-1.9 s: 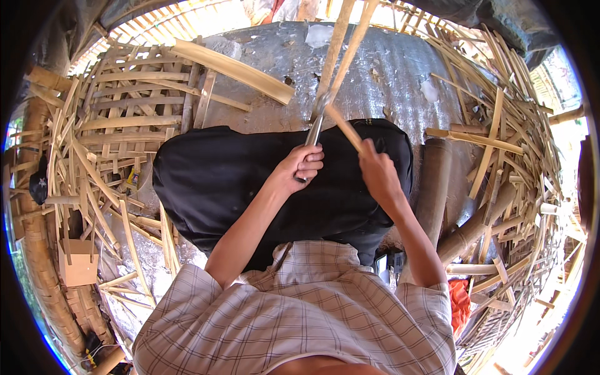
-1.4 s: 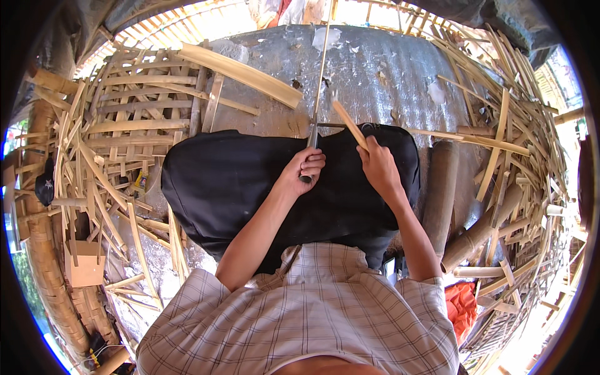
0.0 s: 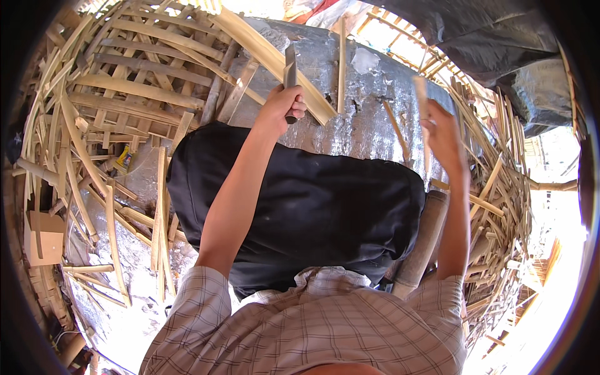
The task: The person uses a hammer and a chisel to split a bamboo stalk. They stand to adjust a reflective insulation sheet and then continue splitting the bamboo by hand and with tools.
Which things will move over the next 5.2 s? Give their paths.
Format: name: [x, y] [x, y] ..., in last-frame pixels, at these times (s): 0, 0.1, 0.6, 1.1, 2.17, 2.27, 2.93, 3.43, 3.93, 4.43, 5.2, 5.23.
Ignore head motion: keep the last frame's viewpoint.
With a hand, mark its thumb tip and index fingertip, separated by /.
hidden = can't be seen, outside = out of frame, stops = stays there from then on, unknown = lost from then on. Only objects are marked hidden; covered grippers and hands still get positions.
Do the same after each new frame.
steel chisel knife: [291, 80] [287, 76] [290, 80] [286, 76] [280, 78] [282, 74] [242, 61] [242, 54] [268, 41] [386, 52] [447, 49] [447, 48]
wide half-round bamboo piece: [269, 58] [269, 58] [269, 58] [269, 58] [269, 58] [269, 58] [269, 58] [284, 61] [349, 9] [369, 35] [361, 48] [361, 48]
narrow bamboo strip: [341, 66] [341, 66] [341, 66] [326, 68] hidden hidden hidden hidden hidden hidden hidden hidden
narrow bamboo strip: [425, 122] [439, 111] [374, 62] [337, 78] hidden hidden hidden hidden hidden hidden hidden hidden
left hand: [302, 91]/[295, 93] [303, 89]/[295, 91] [308, 94]/[300, 95] [308, 89]/[300, 89] [282, 91]/[274, 98] [292, 87]/[285, 90] [263, 71]/[255, 73] [264, 72]/[256, 68] [280, 82]/[277, 63] [372, 133]/[368, 121] [419, 52]/[427, 80] [419, 50]/[428, 80]
right hand: [426, 121]/[420, 102] [439, 114]/[437, 97] [367, 42]/[367, 32] [333, 73]/[345, 65] [503, 246]/[509, 238] [485, 237]/[493, 223] [349, 105]/[348, 99] [293, 53]/[291, 48] [378, 58]/[381, 50] [369, 73]/[375, 70] [364, 79]/[370, 75] [363, 79]/[369, 75]

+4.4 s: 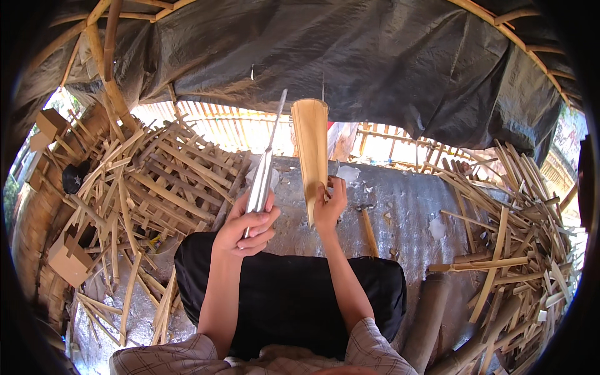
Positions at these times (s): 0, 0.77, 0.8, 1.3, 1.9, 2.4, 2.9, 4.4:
steel chisel knife: [265, 164] [307, 142] [307, 142] [299, 143] [284, 141] [315, 155] [318, 181] [354, 168]
wide half-round bamboo piece: [312, 155] [313, 167] [312, 167] [313, 163] [306, 159] [288, 159] [267, 169] [314, 168]
left hand: [268, 215]/[266, 208] [285, 155]/[292, 170] [286, 154]/[293, 170] [280, 150]/[290, 173] [281, 169]/[281, 180] [314, 195]/[305, 186] [251, 159]/[252, 156] [322, 179]/[327, 174]
right hand: [323, 185]/[327, 181] [323, 191]/[326, 186] [322, 192]/[325, 187] [322, 191]/[324, 186] [313, 189]/[320, 181] [323, 182]/[319, 167] [308, 187]/[310, 190] [354, 188]/[360, 183]

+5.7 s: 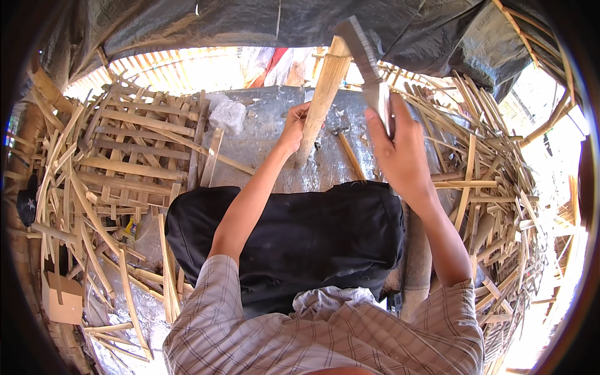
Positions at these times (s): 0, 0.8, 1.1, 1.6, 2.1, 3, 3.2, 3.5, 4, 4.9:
steel chisel knife: [374, 89] [496, 79] [355, 77] [386, 87] [381, 94] [384, 98] [365, 87] [296, 65] [278, 55] [276, 112]
wide half-round bamboo piece: [322, 98] [320, 98] [314, 98] [325, 102] [336, 117] [350, 105] [379, 80] [331, 103] [330, 104] [320, 125]
left hand: [318, 115]/[323, 108] [317, 112]/[323, 107] [313, 108]/[319, 107] [321, 114]/[324, 112] [334, 124]/[340, 123] [296, 93]/[293, 85] [348, 110]/[344, 99] [299, 105]/[287, 108] [270, 92]/[244, 96] [292, 151]/[281, 162]
right hand: [370, 112]/[385, 108] [420, 81]/[430, 74] [360, 112]/[373, 89] [393, 114]/[400, 104] [381, 119]/[394, 115] [378, 107]/[378, 107] [366, 98]/[357, 87] [350, 123]/[351, 128] [346, 171]/[350, 162] [303, 117]/[316, 91]

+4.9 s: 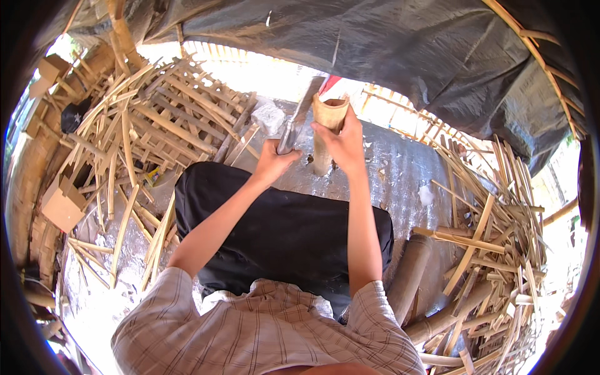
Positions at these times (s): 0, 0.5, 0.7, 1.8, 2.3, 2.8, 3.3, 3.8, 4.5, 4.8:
wooden-handled hammer: [358, 181] [354, 180] [354, 180] hidden hidden [365, 181] [372, 172] [421, 71] [464, 49] [383, 91]
steel chisel knife: [298, 117] [221, 133] [234, 121] [280, 98] [302, 108] [305, 99] [311, 92] [312, 86] [328, 86] [332, 87]
wide half-round bamboo piece: [326, 133] [341, 139] [338, 138] [331, 133] [333, 134] [344, 129] [335, 111] [329, 99] [340, 90] [344, 90]
left hand: [302, 152]/[291, 159] [252, 154]/[246, 165] [261, 145]/[253, 156] [263, 130]/[256, 150] [289, 133]/[267, 155] [278, 109]/[284, 123] [301, 108]/[304, 116] [316, 100]/[309, 107] [336, 98]/[326, 105] [340, 101]/[330, 108]
right hand: [313, 123]/[329, 105] [339, 130]/[353, 120] [334, 130]/[353, 111] [319, 115]/[339, 99] [320, 115]/[342, 97] [361, 195]/[368, 191] [371, 175]/[372, 176] [417, 105]/[417, 115] [455, 51]/[452, 81] [402, 110]/[418, 129]

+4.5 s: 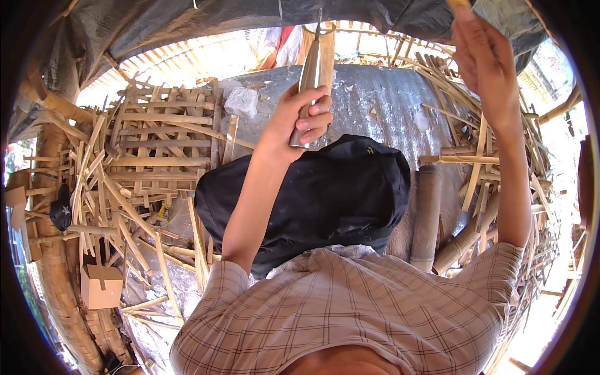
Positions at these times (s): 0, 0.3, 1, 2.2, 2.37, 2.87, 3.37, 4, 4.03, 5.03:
wooden-handled hammer: [459, 7] [364, 50] [394, 31] [394, 20] [431, 25] [386, 81] [385, 86] [369, 132] [368, 138] [380, 81]
steel chisel knife: [311, 75] [316, 74] [329, 82] [332, 81] [334, 77] [323, 90] [303, 89] [281, 95] [282, 89] [306, 68]
wide half-round bamboo piece: [325, 75] [331, 74] [349, 88] [346, 79] [349, 74] [338, 83] [331, 85] [335, 86] [336, 87] [342, 82]
left hand: [324, 86]/[316, 97] [329, 87]/[322, 99] [339, 93]/[328, 108] [340, 100]/[334, 108] [340, 97]/[334, 105] [334, 101]/[327, 111] [309, 108]/[304, 115] [286, 110]/[276, 111] [283, 105]/[273, 104] [289, 93]/[288, 65]
right hand: [455, 19]/[453, 50] [396, 77]/[414, 89] [416, 78]/[423, 97] [432, 61]/[432, 72] [425, 73]/[425, 82] [414, 104]/[422, 113] [406, 112]/[413, 119] [392, 168]/[400, 178] [388, 172]/[395, 182] [389, 99]/[396, 104]

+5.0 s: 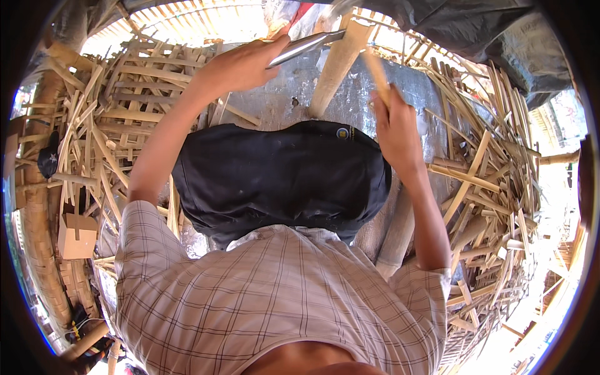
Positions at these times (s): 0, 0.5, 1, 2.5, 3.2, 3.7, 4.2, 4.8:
wooden-handled hammer: [377, 73] [370, 71] [380, 74] [414, 73] [367, 78] [350, 98] [323, 135] [324, 159]
steel chisel knife: [302, 47] [300, 53] [292, 54] [310, 60] [306, 72] [305, 71] [321, 96] [310, 108]
wide half-round bamboo piece: [337, 67] [327, 71] [327, 69] [344, 73] [340, 80] [337, 73] [359, 89] [345, 88]
left hand: [279, 69]/[284, 41] [270, 72]/[297, 32] [262, 74]/[280, 47] [276, 81]/[294, 53] [271, 89]/[290, 63] [280, 94]/[288, 66] [311, 118]/[306, 105] [308, 134]/[304, 122]
right hand: [380, 93]/[387, 100] [384, 105]/[390, 115] [389, 115]/[395, 124] [386, 101]/[392, 117] [372, 110]/[383, 116] [348, 128]/[352, 139] [323, 155]/[327, 167] [320, 180]/[325, 188]

